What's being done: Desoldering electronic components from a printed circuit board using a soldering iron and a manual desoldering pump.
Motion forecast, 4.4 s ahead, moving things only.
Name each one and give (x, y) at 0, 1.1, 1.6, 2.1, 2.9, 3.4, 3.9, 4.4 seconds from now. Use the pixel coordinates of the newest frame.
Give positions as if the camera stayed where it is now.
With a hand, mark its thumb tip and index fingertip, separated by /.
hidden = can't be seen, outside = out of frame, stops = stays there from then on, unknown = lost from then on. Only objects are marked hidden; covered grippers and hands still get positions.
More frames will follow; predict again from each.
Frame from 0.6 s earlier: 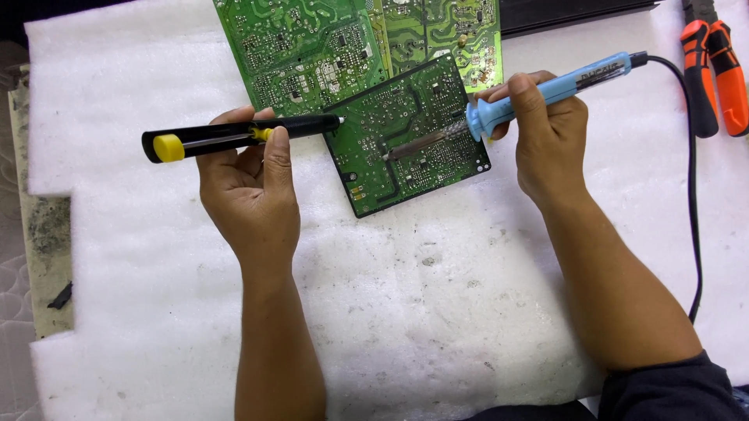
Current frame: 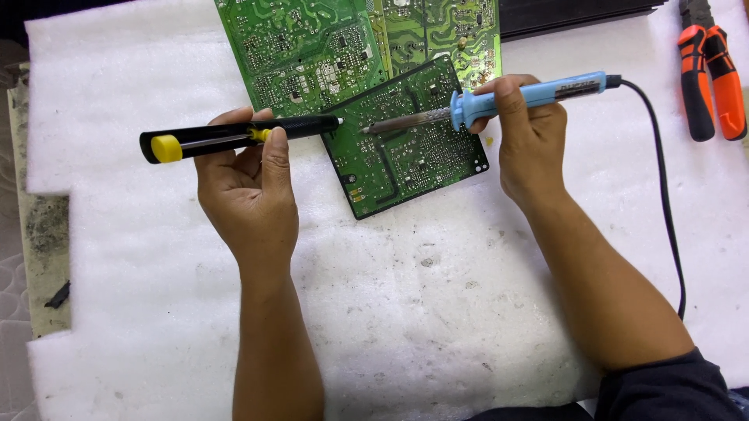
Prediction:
black and yellow desoldering pump: (241, 134) (242, 135) (266, 141) (274, 140) (279, 139) (281, 139) stops
light blue soldering iron: (491, 104) (506, 108) (515, 104) (519, 103) (544, 95) (576, 81) (602, 76) (592, 72)
left hand: (279, 135)/(248, 118) (280, 135)/(249, 117) (303, 145)/(276, 121) (312, 144)/(286, 121) (316, 145)/(290, 122) (320, 145)/(294, 124) stops
right hand: (501, 81)/(477, 96) (517, 76)/(488, 100) (534, 67)/(501, 97) (528, 69)/(497, 96) (561, 57)/(526, 84) (604, 44)/(568, 72) (637, 39)/(590, 69) (636, 34)/(584, 67)

